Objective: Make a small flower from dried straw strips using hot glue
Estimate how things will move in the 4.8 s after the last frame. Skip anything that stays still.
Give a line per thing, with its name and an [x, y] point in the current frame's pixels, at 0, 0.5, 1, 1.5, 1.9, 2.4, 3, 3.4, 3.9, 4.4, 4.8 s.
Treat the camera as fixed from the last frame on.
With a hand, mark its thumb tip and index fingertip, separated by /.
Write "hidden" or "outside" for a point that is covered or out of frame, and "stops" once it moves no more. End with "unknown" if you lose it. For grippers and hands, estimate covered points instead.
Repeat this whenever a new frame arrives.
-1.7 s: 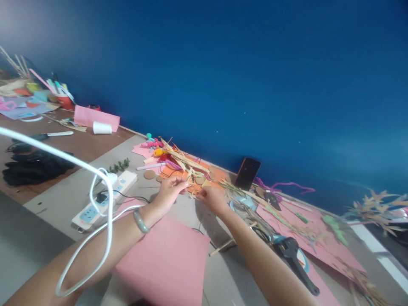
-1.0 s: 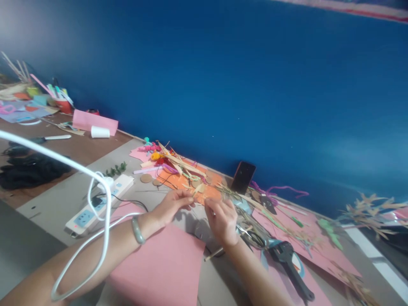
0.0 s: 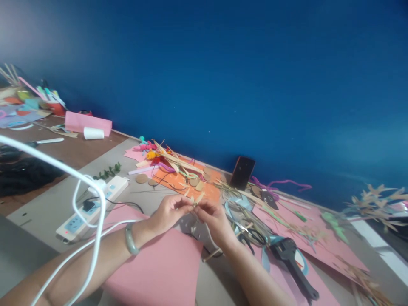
right hand: [194, 207]/[194, 207] [195, 204]/[196, 206] [198, 201]/[196, 206] [200, 200]/[197, 207] [199, 201]/[197, 210] [198, 201]/[196, 211] [195, 205]/[195, 211] [193, 207]/[194, 212] [195, 206]/[199, 214] stops

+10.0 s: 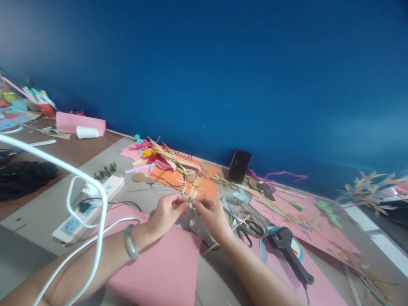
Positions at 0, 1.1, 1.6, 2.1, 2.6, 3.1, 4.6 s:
small straw flower: [192, 196] [191, 196] [191, 195] [186, 189] [188, 191] [191, 192] [193, 196]
black hot glue gun: [287, 250] [287, 250] [287, 250] [285, 247] [284, 245] [284, 239] [213, 215]
left hand: [190, 202]/[189, 204] [192, 202]/[191, 204] [190, 202]/[188, 206] [186, 197]/[184, 198] [189, 197]/[186, 200] [190, 199]/[188, 202] [191, 201]/[190, 205]
right hand: [194, 200]/[194, 207] [192, 200]/[192, 206] [191, 201]/[193, 208] [230, 179]/[227, 179] [291, 257]/[291, 255] [272, 243]/[272, 244] [210, 220]/[219, 235]

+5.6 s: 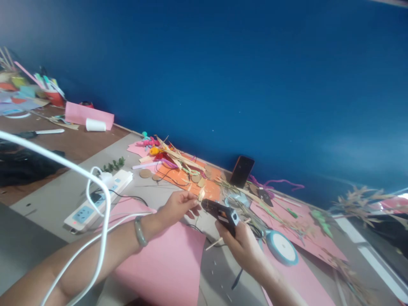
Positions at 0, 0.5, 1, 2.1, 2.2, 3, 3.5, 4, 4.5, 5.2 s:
small straw flower: [201, 196] [201, 196] [202, 195] [201, 196] [201, 196] [201, 195] [202, 197] [208, 207] [206, 204] [205, 203]
black hot glue gun: [222, 215] [223, 214] [224, 215] [223, 216] [222, 217] [276, 242] [280, 248] [291, 255] stops
left hand: [201, 200]/[198, 203] [202, 200]/[198, 203] [202, 201]/[199, 203] [203, 201]/[199, 203] [202, 201]/[199, 203] [201, 202]/[198, 204] [201, 203]/[198, 205] [207, 212]/[204, 214] [205, 210]/[202, 212] [202, 210]/[200, 214]
right hand: [217, 221]/[228, 236] [218, 219]/[227, 236] [217, 220]/[225, 235] [216, 221]/[227, 235] [217, 221]/[227, 235] [276, 250]/[280, 242] [274, 250]/[287, 252] [211, 215]/[209, 215] [207, 209]/[206, 213] [204, 209]/[203, 213]

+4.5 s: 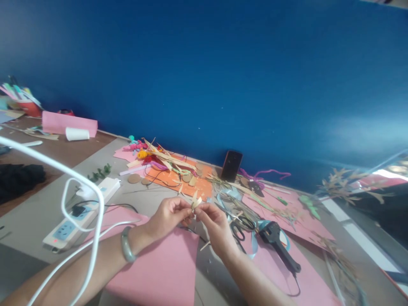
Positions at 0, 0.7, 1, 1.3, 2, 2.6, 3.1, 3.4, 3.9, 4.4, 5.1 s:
small straw flower: [195, 203] [194, 202] [194, 202] [195, 202] [194, 202] [192, 199] [191, 198] [191, 195] [192, 201] [196, 203] [198, 195]
left hand: [193, 209]/[192, 212] [191, 210]/[190, 214] [190, 210]/[190, 212] [189, 210]/[190, 213] [189, 212]/[191, 216] [188, 207]/[188, 210] [188, 206]/[189, 210] [188, 204]/[188, 207] [191, 208]/[189, 211] [190, 209]/[194, 207] [182, 194]/[184, 191]
right hand: [196, 208]/[195, 212] [194, 208]/[193, 213] [193, 209]/[191, 213] [192, 209]/[191, 212] [192, 209]/[191, 213] [194, 209]/[190, 208] [195, 210]/[191, 206] [199, 208]/[199, 203] [189, 211]/[190, 216] [193, 210]/[193, 213] [196, 209]/[195, 211]

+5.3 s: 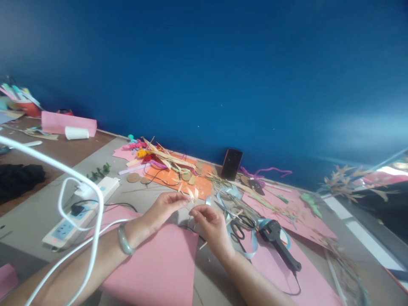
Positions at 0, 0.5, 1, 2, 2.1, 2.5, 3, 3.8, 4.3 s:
small straw flower: [193, 196] [189, 199] [188, 200] [171, 176] [172, 177] [172, 177] [180, 187] [185, 188] [184, 189]
dried straw petal piece: hidden hidden hidden hidden hidden [186, 180] [192, 187] stops
left hand: [189, 201]/[191, 201] [191, 208]/[191, 210] [192, 211]/[190, 214] [176, 182]/[173, 185] [177, 183]/[175, 186] [179, 186]/[177, 188] [185, 195]/[184, 198] [186, 199]/[188, 200] [185, 199]/[186, 201]
right hand: [192, 209]/[192, 213] [190, 210]/[190, 216] [188, 212]/[188, 217] [179, 186]/[180, 188] [178, 186]/[179, 190] [184, 178]/[184, 183] [189, 189]/[188, 197] [190, 189]/[189, 198] [189, 191]/[188, 200]

